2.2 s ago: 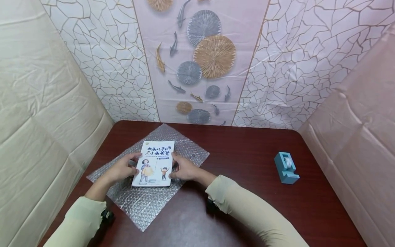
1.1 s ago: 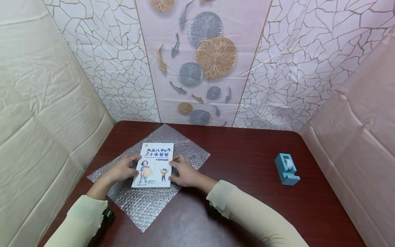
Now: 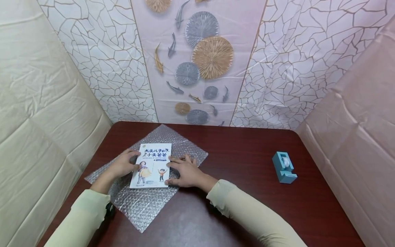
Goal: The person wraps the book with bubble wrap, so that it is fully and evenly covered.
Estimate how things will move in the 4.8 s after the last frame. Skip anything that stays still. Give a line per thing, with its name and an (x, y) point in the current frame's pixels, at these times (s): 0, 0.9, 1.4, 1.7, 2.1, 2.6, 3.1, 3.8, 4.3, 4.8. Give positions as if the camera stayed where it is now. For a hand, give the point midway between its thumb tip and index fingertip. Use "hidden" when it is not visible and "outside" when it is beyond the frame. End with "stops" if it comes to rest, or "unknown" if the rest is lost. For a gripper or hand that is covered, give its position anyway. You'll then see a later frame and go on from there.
left hand: (145, 159) (145, 160) (145, 158) (144, 153) (146, 145) (149, 139) (150, 138) (151, 134) (152, 135) (155, 130)

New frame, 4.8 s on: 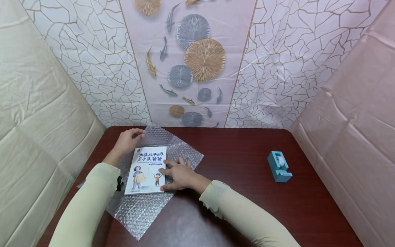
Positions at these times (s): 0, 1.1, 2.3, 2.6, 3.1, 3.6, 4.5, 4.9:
left hand: (149, 133) (149, 138) (148, 154) (148, 156) (149, 160) (152, 163) (156, 162) (157, 160)

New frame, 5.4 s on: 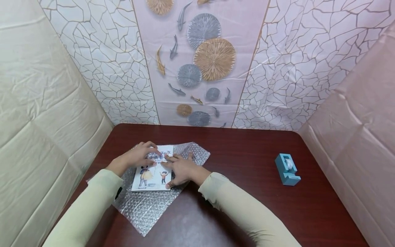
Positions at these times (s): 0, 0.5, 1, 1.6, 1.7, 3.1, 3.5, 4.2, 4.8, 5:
left hand: (163, 158) (163, 158) (163, 168) (159, 186) (158, 190) (148, 221) (147, 224) (146, 223) (146, 218) (146, 214)

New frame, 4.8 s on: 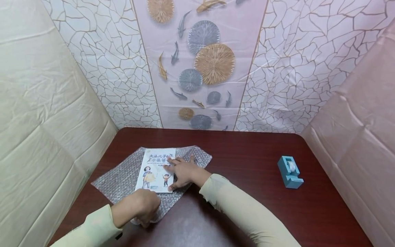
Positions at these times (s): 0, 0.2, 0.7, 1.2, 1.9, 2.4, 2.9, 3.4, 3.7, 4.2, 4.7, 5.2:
left hand: (148, 219) (148, 215) (152, 207) (151, 198) (152, 183) (152, 176) (152, 170) (155, 166) (159, 164) (160, 164) stops

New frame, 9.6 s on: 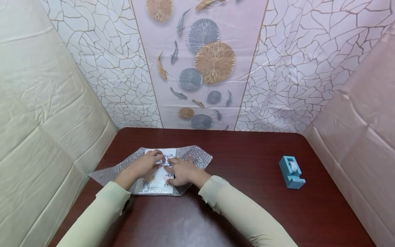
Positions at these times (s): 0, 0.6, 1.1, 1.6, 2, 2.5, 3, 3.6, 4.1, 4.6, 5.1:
left hand: (167, 164) (164, 159) (158, 158) (145, 157) (128, 161) (116, 164) (112, 163) (120, 156) (129, 153) (141, 152) (150, 155)

